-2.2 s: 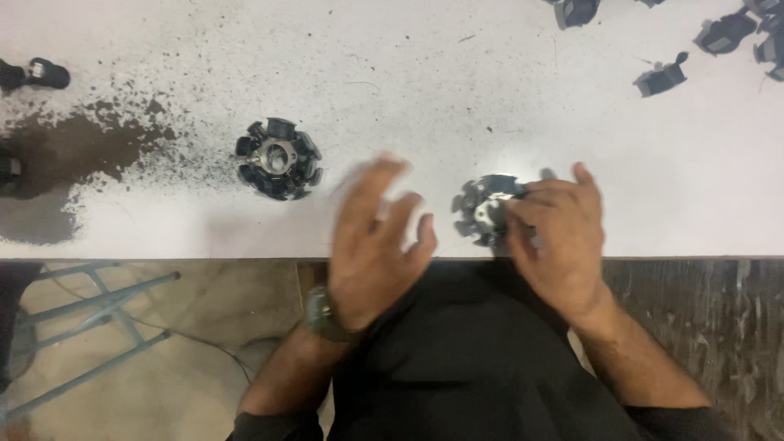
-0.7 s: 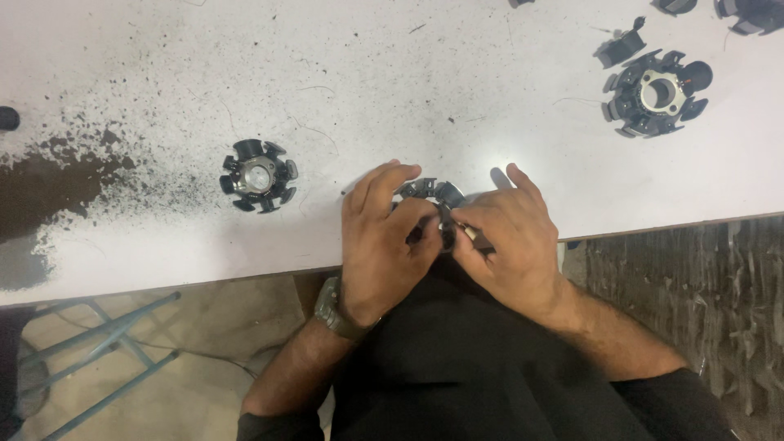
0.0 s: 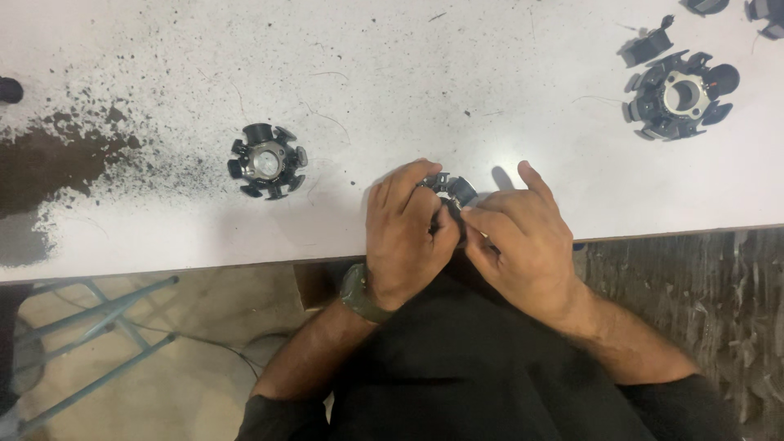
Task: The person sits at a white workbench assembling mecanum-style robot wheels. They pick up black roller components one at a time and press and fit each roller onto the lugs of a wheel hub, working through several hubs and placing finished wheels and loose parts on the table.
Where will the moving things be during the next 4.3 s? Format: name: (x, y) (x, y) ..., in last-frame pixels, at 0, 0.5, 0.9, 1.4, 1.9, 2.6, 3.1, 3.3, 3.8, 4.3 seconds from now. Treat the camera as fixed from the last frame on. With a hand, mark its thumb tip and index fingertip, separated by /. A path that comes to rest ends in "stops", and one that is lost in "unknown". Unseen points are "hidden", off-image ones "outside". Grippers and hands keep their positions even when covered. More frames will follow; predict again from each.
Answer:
black lugged wheel hub with metal centre: (439, 212) (441, 208) (445, 208) (446, 208) (449, 210) (454, 214) (453, 214) (455, 214) (468, 212) (471, 214)
left hand: (444, 208)/(435, 205) (444, 203)/(431, 188) (439, 192)/(438, 181) (433, 195)/(431, 183) (441, 206)/(441, 191) (442, 205)/(438, 193) (439, 213)/(434, 200) (442, 213)/(438, 199) (445, 218)/(445, 199) (447, 220)/(446, 202)
right hand: (470, 224)/(470, 213) (477, 211)/(484, 199) (477, 209)/(487, 197) (476, 208)/(482, 197) (479, 209)/(485, 198) (471, 224)/(478, 215) (468, 222)/(474, 217) (467, 220)/(475, 215) (478, 211)/(483, 203) (486, 213)/(497, 208)

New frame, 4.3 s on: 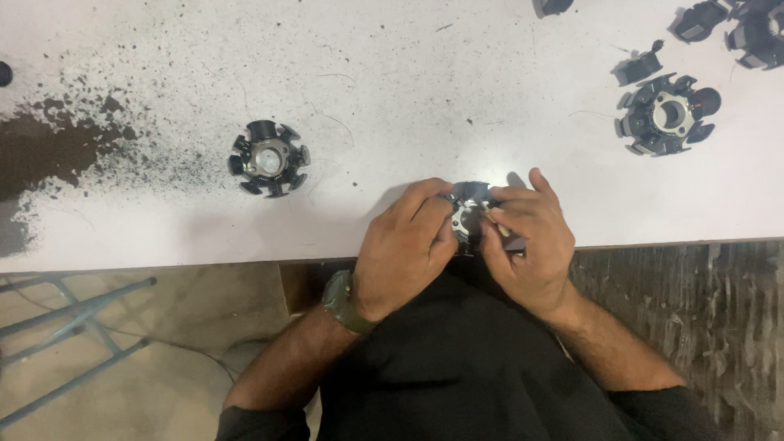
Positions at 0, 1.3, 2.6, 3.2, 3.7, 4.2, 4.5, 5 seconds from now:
black lugged wheel hub with metal centre: (470, 219) (505, 210) (508, 245) (510, 257) (507, 256) (506, 252) stops
black lugged wheel hub with metal centre: (268, 158) (272, 149) (294, 150) stops
small blade with cream handle: (500, 228) (539, 200) (549, 238) (537, 290) (534, 290) (538, 277) stops
left hand: (447, 224)/(446, 206) (331, 154)/(243, 93) (502, 282)/(508, 219) (493, 269)/(507, 251) (493, 271)/(504, 252) (502, 275)/(504, 243) stops
right hand: (484, 219)/(495, 214) (534, 205)/(549, 197) (542, 245)/(572, 229) (523, 288)/(548, 284) (518, 287)/(542, 281) (527, 281)/(543, 274) (530, 283)/(541, 275) (529, 281)/(542, 268)

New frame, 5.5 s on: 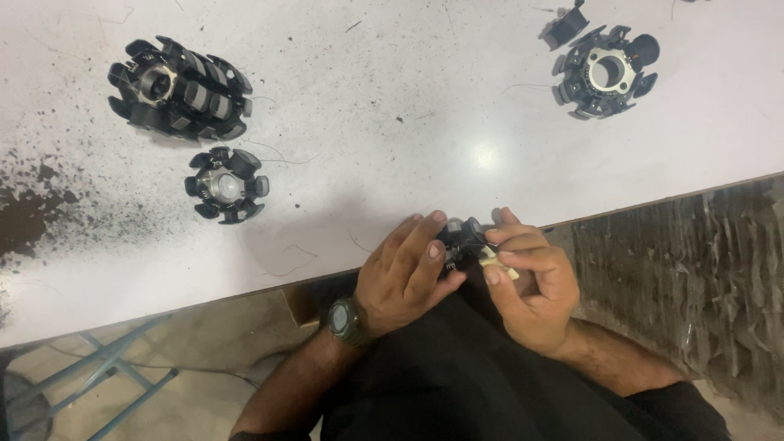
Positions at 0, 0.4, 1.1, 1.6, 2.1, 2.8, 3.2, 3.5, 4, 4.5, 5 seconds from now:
small blade with cream handle: (495, 261) (494, 267) (486, 261) (481, 257) (491, 256) (494, 250) (495, 247) (494, 244) (495, 243) (496, 240) (491, 229)
right hand: (491, 269)/(505, 257) (482, 270)/(494, 260) (482, 264)/(486, 262) (474, 261)/(482, 257) (488, 260)/(502, 245) (490, 259)/(496, 241) (494, 256)/(495, 241) (498, 254)/(496, 237) (496, 250)/(496, 235) (497, 248)/(494, 229) (498, 233)/(482, 227)

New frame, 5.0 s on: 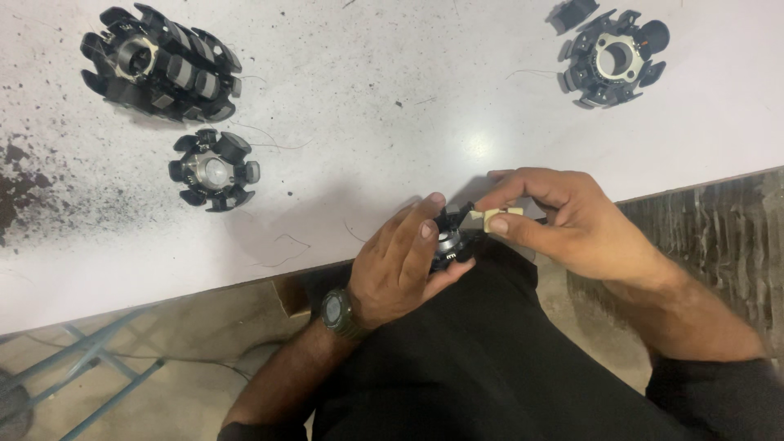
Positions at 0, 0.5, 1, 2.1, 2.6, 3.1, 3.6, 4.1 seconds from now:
small blade with cream handle: (491, 220) (514, 196) (484, 202) (478, 194) (487, 179) (478, 192) (468, 189) (518, 197)
right hand: (498, 225)/(483, 217) (523, 218)/(510, 212) (464, 226)/(472, 217) (481, 221)/(474, 213) (485, 207)/(488, 204) (478, 226)/(473, 218) (473, 221)/(475, 216) (520, 224)/(520, 211)

